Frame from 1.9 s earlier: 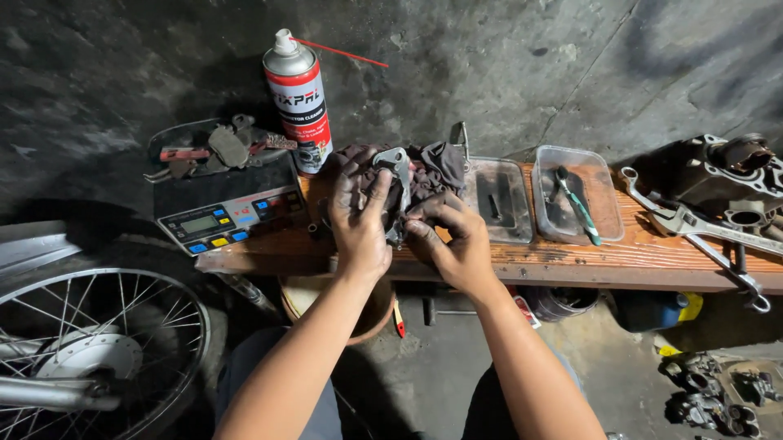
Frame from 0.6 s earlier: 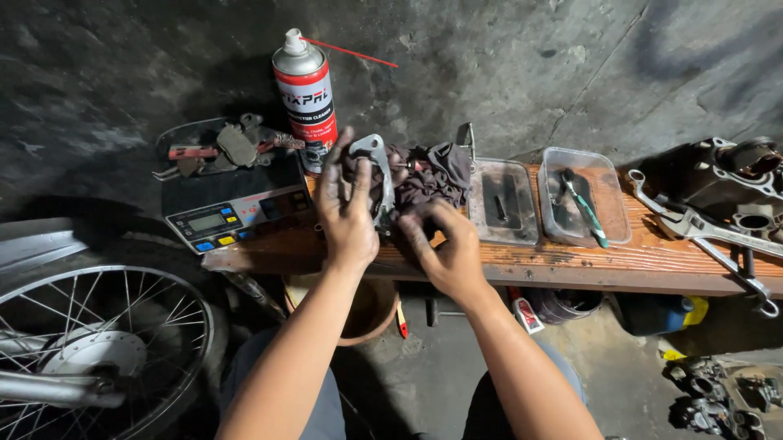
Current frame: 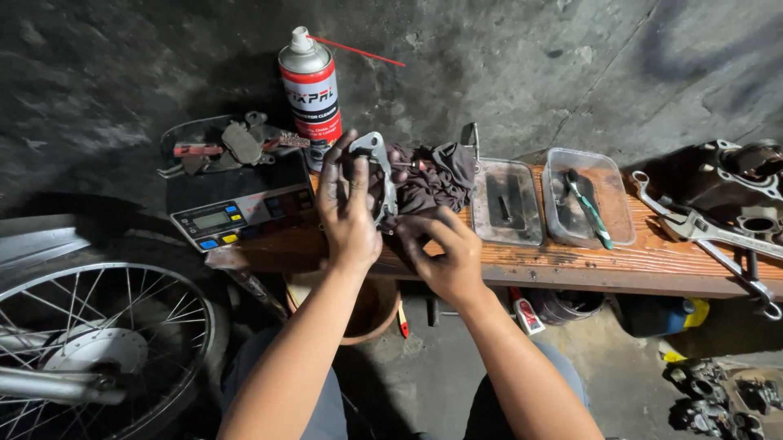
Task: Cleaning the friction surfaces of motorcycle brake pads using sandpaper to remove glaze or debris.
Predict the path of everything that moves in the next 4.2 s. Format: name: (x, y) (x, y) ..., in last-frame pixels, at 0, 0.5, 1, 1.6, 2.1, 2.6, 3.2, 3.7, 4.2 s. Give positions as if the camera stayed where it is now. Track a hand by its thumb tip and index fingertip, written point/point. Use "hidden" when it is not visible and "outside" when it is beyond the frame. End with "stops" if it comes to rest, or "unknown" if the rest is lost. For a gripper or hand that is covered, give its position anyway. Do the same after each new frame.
silver metal caliper bracket: (385, 180) (378, 177) (418, 197) (388, 184) (385, 182) (412, 194) (391, 181) (405, 185) (409, 181)
left hand: (356, 162)/(348, 135) (364, 156)/(349, 128) (412, 178)/(409, 154) (364, 167)/(359, 141) (357, 165)/(354, 138) (385, 180)/(382, 154) (351, 168)/(344, 140) (373, 171)/(367, 144) (375, 168)/(366, 141)
right hand: (396, 224)/(397, 219) (395, 240)/(399, 229) (440, 199)/(438, 198) (401, 236)/(405, 228) (401, 250)/(409, 243) (430, 210)/(428, 209) (415, 225)/(420, 230) (435, 199)/(436, 196) (420, 229)/(414, 236)

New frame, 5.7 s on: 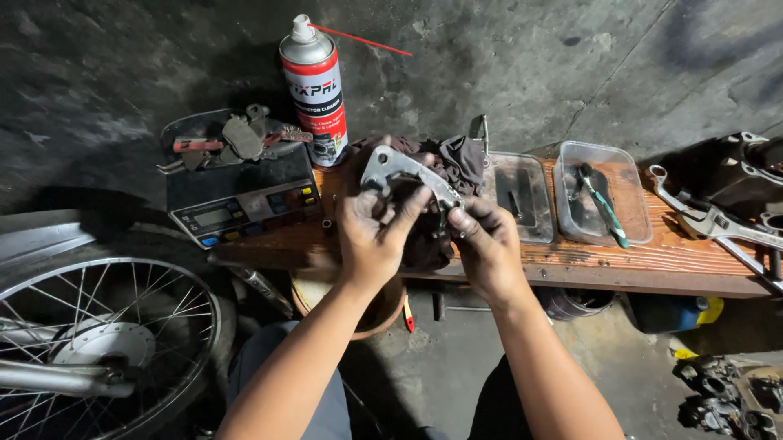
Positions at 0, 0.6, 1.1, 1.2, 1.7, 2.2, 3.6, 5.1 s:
silver metal caliper bracket: (414, 175) (404, 194) (399, 193) (396, 193) (397, 195) (399, 200) (402, 213) (397, 207)
left hand: (426, 190)/(394, 152) (406, 176)/(410, 150) (388, 170)/(397, 139) (387, 168)/(393, 135) (407, 167)/(423, 172) (394, 164)/(425, 168) (407, 195)/(428, 158) (395, 177)/(431, 177)
right hand: (456, 210)/(446, 218) (457, 207)/(444, 222) (443, 234)/(435, 219) (452, 207)/(450, 201) (417, 218)/(421, 220) (444, 221)/(453, 221) (433, 230)/(432, 236) (432, 236)/(429, 235)

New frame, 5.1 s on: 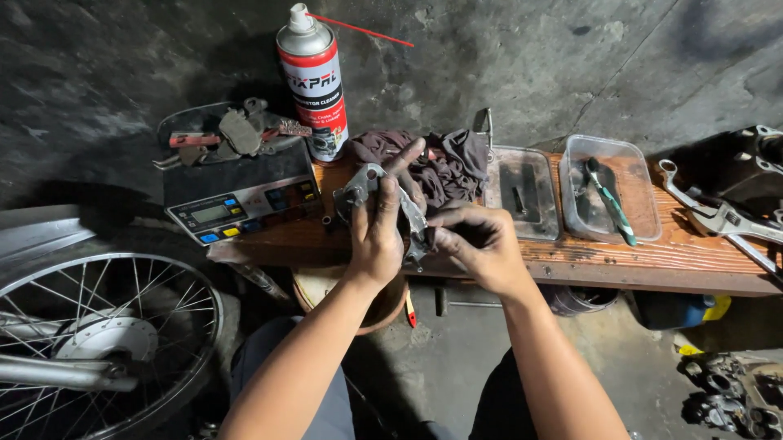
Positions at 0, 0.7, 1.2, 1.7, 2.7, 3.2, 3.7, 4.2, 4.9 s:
silver metal caliper bracket: (399, 204) (400, 202) (388, 211) (379, 215) (385, 228) (381, 225) (386, 220) (387, 204) (418, 172)
dark purple-grey rag: (442, 169) (443, 169) (442, 171) (443, 171) (439, 184) (437, 181) (440, 178) (443, 170) (438, 181)
left hand: (397, 174)/(434, 173) (383, 176)/(427, 155) (350, 180)/(408, 150) (344, 170)/(422, 142) (349, 193)/(444, 166) (345, 205)/(450, 180) (380, 198)/(403, 157) (353, 182)/(430, 140) (444, 179)/(448, 168)
right hand: (434, 234)/(431, 232) (433, 235)/(434, 224) (434, 239)/(437, 239) (446, 233)/(455, 227) (464, 212)/(448, 190) (436, 263)/(437, 234) (436, 252)/(442, 231) (424, 247)/(433, 221) (439, 217)/(453, 196)

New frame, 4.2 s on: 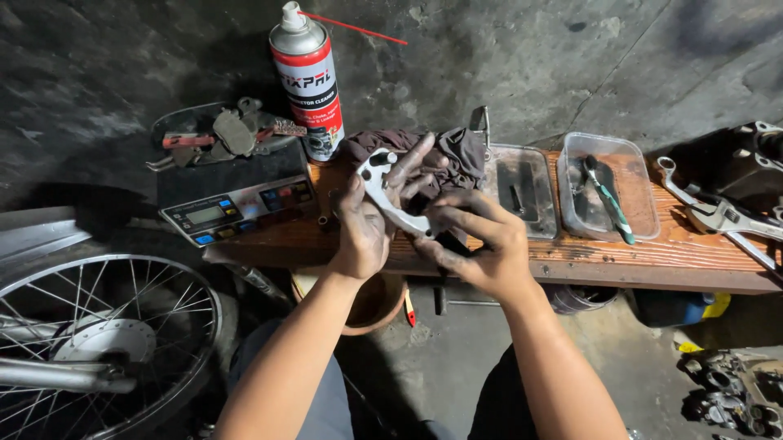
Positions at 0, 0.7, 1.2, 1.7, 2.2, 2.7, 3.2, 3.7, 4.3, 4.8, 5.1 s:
silver metal caliper bracket: (384, 202) (415, 169) (400, 160) (397, 158) (427, 161) (409, 165) (427, 190) (430, 206) (399, 187) (421, 167) (421, 172)
dark purple-grey rag: (440, 167) (435, 178) (431, 191) (432, 187) (441, 162) (442, 165) (435, 163) (431, 164) (438, 178) (438, 170) (425, 175)
left hand: (349, 180)/(428, 137) (441, 176)/(445, 165) (399, 172)/(398, 164) (395, 167)/(395, 155) (433, 190)/(430, 179) (410, 177)/(413, 162) (415, 196)/(425, 191) (431, 216)/(436, 208) (402, 175)/(405, 159) (421, 174)/(412, 146) (378, 220)/(350, 175)
right hand: (421, 245)/(430, 219) (437, 214)/(451, 193) (452, 265)/(450, 249) (450, 253)/(447, 240) (437, 183)/(443, 177) (444, 188)/(450, 185) (480, 175)/(489, 169) (438, 210)/(456, 190) (458, 197)/(456, 198) (416, 198)/(421, 192) (447, 184)/(442, 182)

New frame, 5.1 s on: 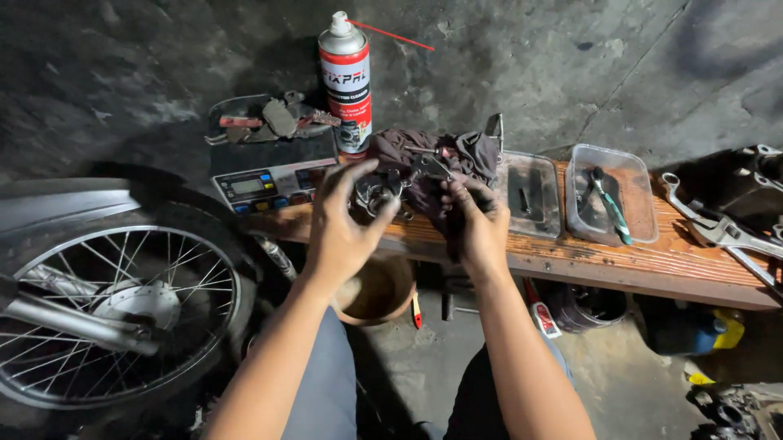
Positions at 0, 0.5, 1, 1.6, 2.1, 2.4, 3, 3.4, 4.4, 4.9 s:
black brake caliper body: (373, 196) (372, 201) (370, 199) (372, 197) (377, 198) (375, 196) (377, 195) (376, 196) (379, 190) (385, 180)
dark purple-grey rag: (440, 171) (429, 171) (424, 168) (423, 165) (426, 168) (426, 165) stops
left hand: (397, 199)/(376, 160) (395, 225)/(351, 176) (389, 228)/(347, 174) (389, 225)/(348, 173) (389, 223)/(353, 175) (387, 220)/(351, 173) (388, 219)/(352, 173) (388, 218)/(352, 173) (398, 218)/(361, 168) (394, 210)/(362, 175)
right hand: (459, 180)/(455, 179) (459, 183)/(455, 174) (461, 184)/(456, 173) (458, 185)/(456, 175) (460, 187)/(460, 176) (461, 189)/(458, 177) (459, 186)/(457, 174) (459, 186)/(457, 174) (463, 193)/(464, 173) (454, 199)/(462, 174)

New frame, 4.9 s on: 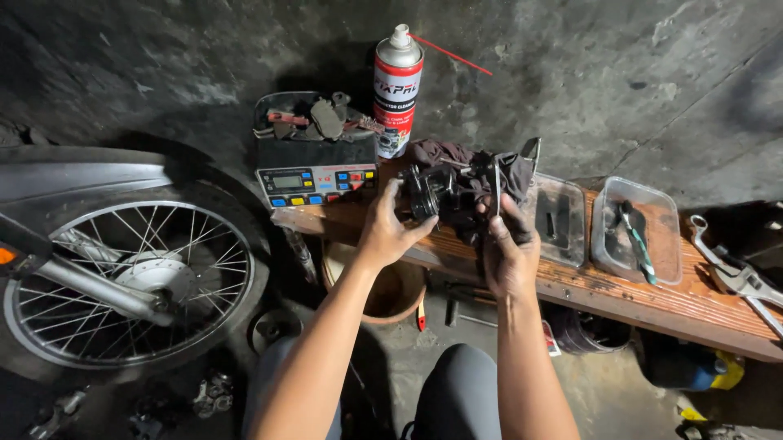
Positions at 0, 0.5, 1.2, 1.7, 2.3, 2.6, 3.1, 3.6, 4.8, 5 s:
silver metal caliper bracket: (495, 183) (459, 190) (440, 188) (432, 191) (446, 188) (444, 200) (412, 205) (415, 214) (406, 217) (407, 221)
black brake caliper body: (427, 193) (428, 196) (419, 192) (417, 195) (428, 184) (427, 190) (430, 203) (436, 217) (426, 218) (428, 217)
dark purple-grey rag: (471, 178) (479, 176) (472, 181) (469, 182) (481, 186) stops
left hand: (432, 224)/(404, 185) (428, 230)/(407, 194) (435, 224)/(404, 167) (436, 228)/(412, 183) (430, 220)/(411, 187) (438, 223)/(419, 195) (410, 177)/(405, 177) (432, 192)/(402, 181) (414, 192)/(398, 174) (412, 193)/(397, 173)
right hand: (495, 222)/(506, 198) (455, 224)/(470, 199) (439, 217)/(447, 195) (435, 220)/(433, 202) (469, 234)/(472, 225) (432, 242)/(448, 218) (428, 250)/(452, 228) (448, 238)/(461, 218) (447, 247)/(451, 229) (449, 248)/(451, 231)

